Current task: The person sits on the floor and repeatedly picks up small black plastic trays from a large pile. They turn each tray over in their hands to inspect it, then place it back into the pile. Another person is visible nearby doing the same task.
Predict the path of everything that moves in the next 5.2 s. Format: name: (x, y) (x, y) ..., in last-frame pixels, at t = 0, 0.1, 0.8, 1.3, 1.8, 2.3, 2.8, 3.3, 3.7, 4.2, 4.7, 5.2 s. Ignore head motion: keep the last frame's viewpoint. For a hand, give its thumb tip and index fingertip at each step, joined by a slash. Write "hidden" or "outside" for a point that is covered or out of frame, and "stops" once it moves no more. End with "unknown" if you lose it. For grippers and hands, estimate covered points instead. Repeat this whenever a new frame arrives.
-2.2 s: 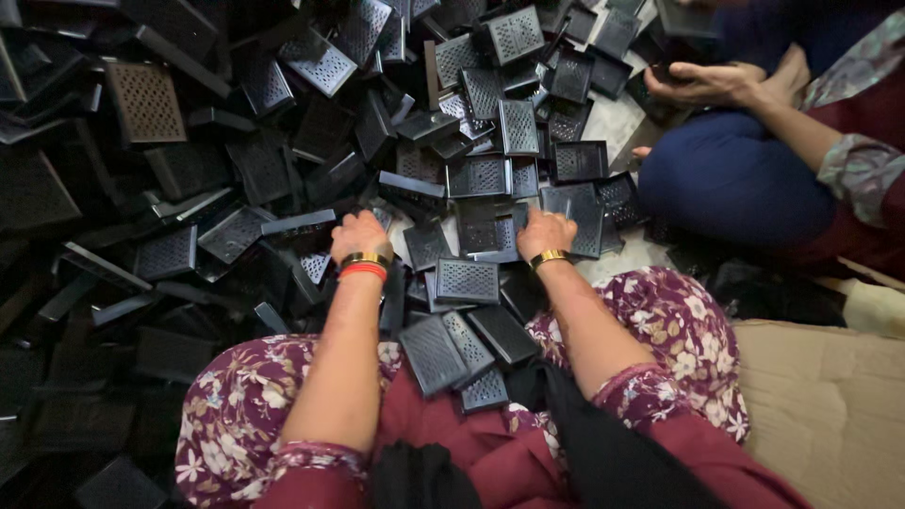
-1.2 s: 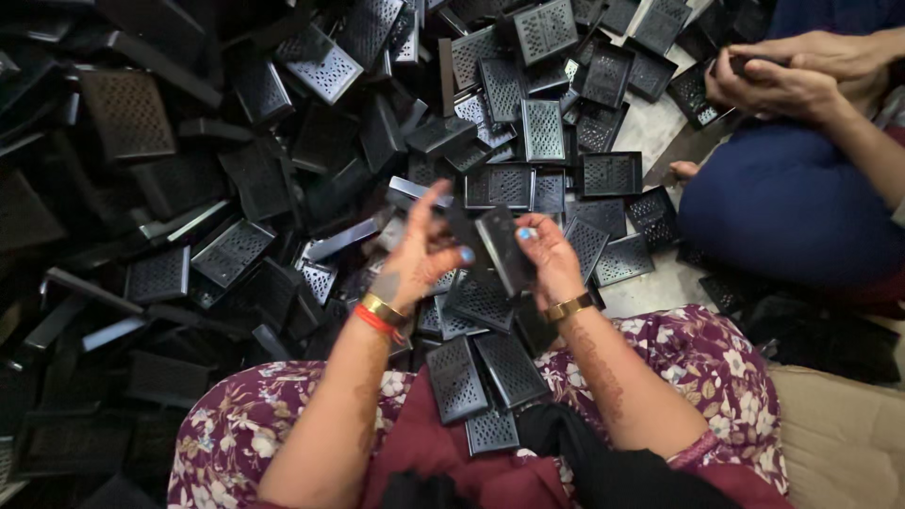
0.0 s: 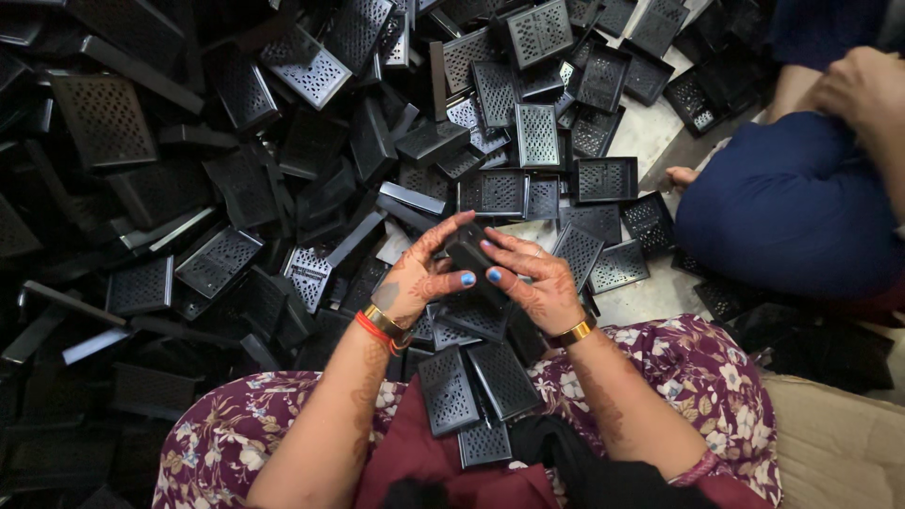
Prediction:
black perforated plastic tray: (467, 254) (467, 254) (470, 246) (460, 241) (466, 242) (468, 244) (479, 242) (463, 451) stops
black perforated plastic tray: hidden hidden hidden hidden hidden hidden hidden hidden hidden (564, 250) (515, 246) (460, 272)
black perforated plastic tray: hidden hidden hidden hidden hidden hidden hidden hidden hidden hidden (497, 104) (435, 263)
left hand: (471, 283)/(467, 216) (474, 283)/(467, 216) (478, 279)/(460, 205) (460, 263)/(444, 194) (469, 275)/(457, 202) (474, 273)/(460, 206) (468, 247)/(456, 224) (445, 299)/(457, 302) (430, 231)/(428, 204) (534, 231)/(556, 219) (484, 103)/(498, 86) (443, 290)/(427, 220)
right hand: (494, 277)/(489, 248) (493, 275)/(490, 247) (490, 282)/(493, 229) (511, 267)/(506, 232) (505, 279)/(499, 245) (500, 277)/(495, 244) (506, 260)/(511, 231) (459, 301)/(446, 272) (442, 350)/(421, 314) (548, 270)/(554, 203) (552, 219)/(541, 203) (462, 296)/(474, 241)

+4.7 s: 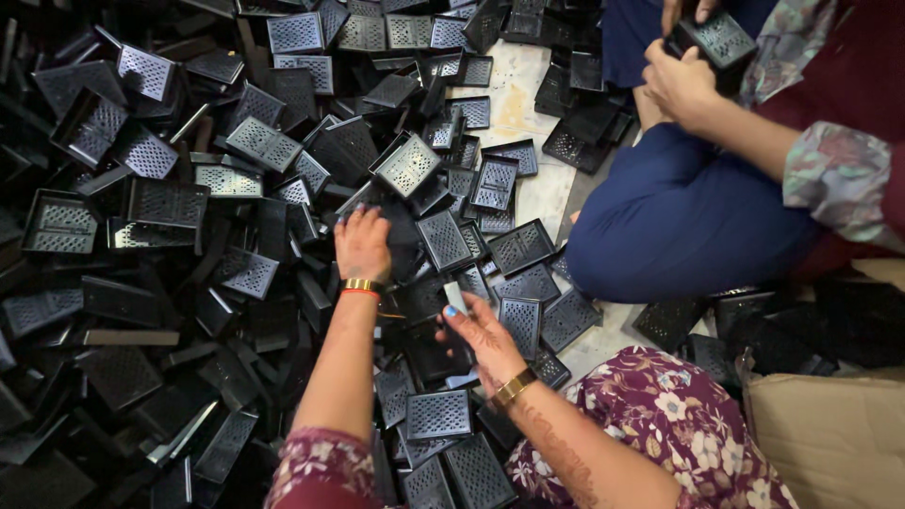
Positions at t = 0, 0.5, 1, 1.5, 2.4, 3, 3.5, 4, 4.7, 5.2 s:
black perforated plastic tray: (438, 346) (384, 395) (401, 364) (400, 365) (393, 375) (403, 376) (433, 414) (417, 389) stops
black perforated plastic tray: (393, 230) (364, 394) (383, 395) (393, 400) (389, 381) (401, 380) hidden hidden hidden hidden
black perforated plastic tray: hidden hidden (349, 345) (349, 345) (349, 345) (349, 345) (351, 343) (340, 342) (288, 358) (345, 351)
black perforated plastic tray: hidden hidden hidden hidden hidden hidden hidden hidden (444, 203) (375, 366)
left hand: (382, 234)/(388, 218) (377, 415)/(346, 359) (363, 393)/(382, 353) (376, 387)/(380, 347) (376, 379)/(370, 362) (376, 373)/(379, 363) (378, 369)/(362, 330) (349, 359)/(333, 348) (253, 371)/(282, 329) (356, 377)/(344, 321)
right hand: (456, 313)/(454, 298) (392, 416)/(387, 362) (397, 395)/(379, 355) (404, 390)/(389, 349) (410, 407)/(403, 365) (430, 357)/(425, 328) (426, 391)/(426, 385) (427, 368)/(424, 355) (438, 195)/(484, 166) (388, 382)/(375, 344)

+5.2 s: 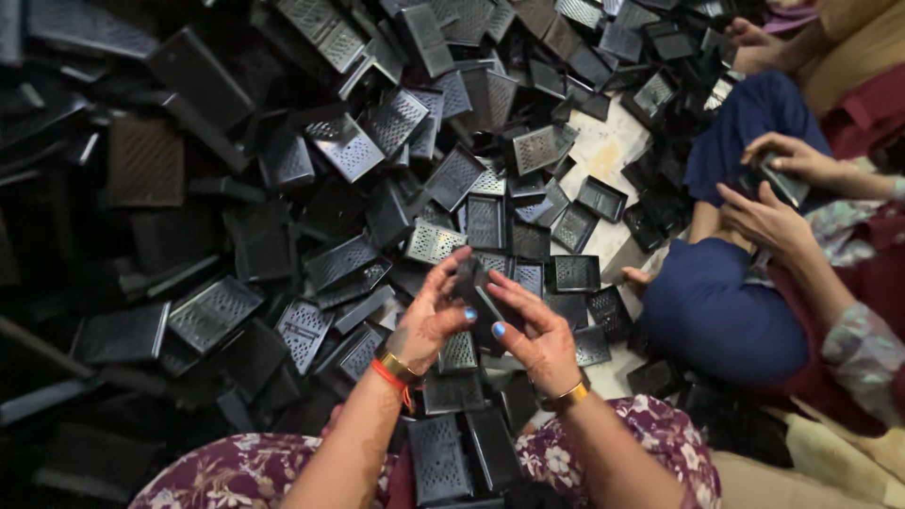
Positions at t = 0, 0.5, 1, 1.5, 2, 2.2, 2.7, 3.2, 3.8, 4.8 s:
black perforated plastic tray: (468, 283) (488, 306) (477, 298) (470, 388) stops
black perforated plastic tray: (573, 226) (573, 226) (573, 226) (575, 217) (580, 190) (542, 289) (545, 311) (512, 302) (516, 298) (560, 320)
black perforated plastic tray: hidden hidden hidden hidden hidden hidden (363, 267) (476, 295) (492, 300) (555, 322)
left hand: (466, 313)/(461, 254) (484, 321)/(486, 263) (471, 303)/(457, 274) (473, 331)/(477, 309) (459, 268)/(447, 246) (522, 313)/(508, 277) (411, 283)/(393, 266) (471, 299)/(455, 251) (497, 313)/(477, 273) (552, 360)/(540, 317)
right hand: (500, 332)/(495, 291) (513, 325)/(508, 290) (492, 320)/(499, 288) (568, 197)/(576, 179) (590, 188)/(595, 176) (571, 268)/(568, 252) (561, 303)/(533, 299) (526, 322)/(503, 299) (526, 324)/(512, 296) (605, 302)/(595, 281)

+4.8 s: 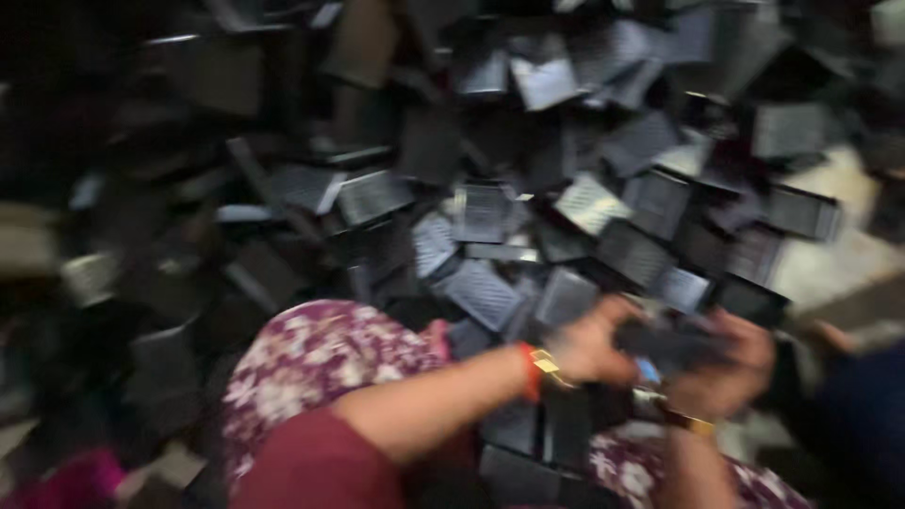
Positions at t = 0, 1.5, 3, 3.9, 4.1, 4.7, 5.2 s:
black perforated plastic tray: hidden (649, 297) (603, 309) (620, 286) (612, 296) (625, 355) (605, 455)
black perforated plastic tray: hidden (522, 235) (585, 306) (614, 290) (607, 299) hidden hidden
left hand: (638, 382)/(646, 330) (533, 259)/(540, 247) (601, 349)/(607, 271) (590, 283)/(579, 258) (591, 317)/(578, 283) (597, 304)/(590, 285) (548, 232)/(546, 219)
right hand: (743, 350)/(740, 320) (643, 319)/(655, 279) (608, 345)/(610, 304) (630, 320)/(658, 292) (639, 325)/(655, 301) (650, 340)/(643, 323) (609, 390)/(606, 325)

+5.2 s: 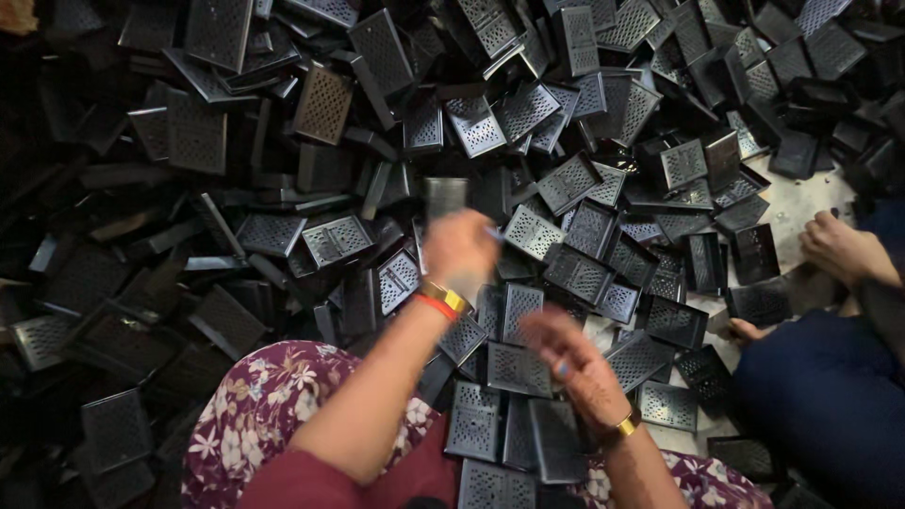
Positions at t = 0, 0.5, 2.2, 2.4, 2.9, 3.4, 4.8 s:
black perforated plastic tray: hidden (562, 309) hidden (508, 434) outside (482, 490) (478, 493)
black perforated plastic tray: (436, 237) (445, 228) (409, 431) (416, 448) (435, 497) (446, 463) (444, 470)
left hand: (493, 246)/(490, 235) (475, 247)/(451, 220) (378, 393)/(384, 374) (456, 460)/(452, 438) (403, 502)/(378, 470) outside outside
right hand: (555, 373)/(549, 320) (546, 335)/(579, 284) (542, 338)/(537, 317) (495, 406)/(484, 378) outside/(476, 495) outside/(445, 477) outside/(447, 495)

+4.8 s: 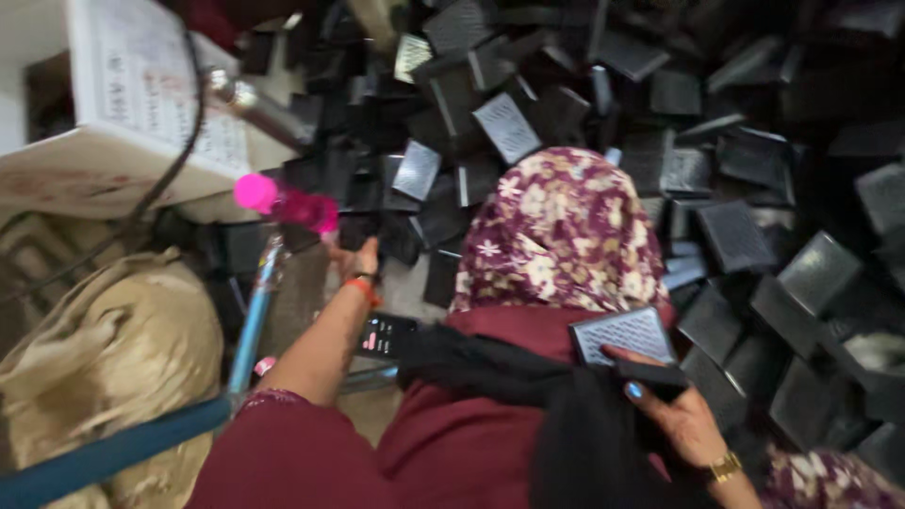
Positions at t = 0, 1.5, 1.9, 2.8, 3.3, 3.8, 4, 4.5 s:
black perforated plastic tray: (651, 373) hidden hidden hidden hidden (722, 365) (741, 364) (738, 358)
black perforated plastic tray: (622, 339) (683, 385) (517, 229) hidden hidden hidden hidden hidden
black perforated plastic tray: hidden hidden hidden hidden hidden (641, 101) (655, 114) (722, 327)
left hand: (382, 242)/(341, 242) (613, 374)/(627, 355) (476, 265)/(482, 261) (399, 267)/(398, 256) (683, 409)/(701, 378) (612, 149)/(610, 136) (670, 162)/(663, 144) (714, 366)/(751, 295)
right hand: (630, 387)/(616, 358) (685, 394)/(708, 357) (677, 428)/(665, 355) (614, 413)/(606, 371) (631, 410)/(728, 387) (683, 370)/(764, 344) (693, 372)/(771, 346) (701, 390)/(747, 349)

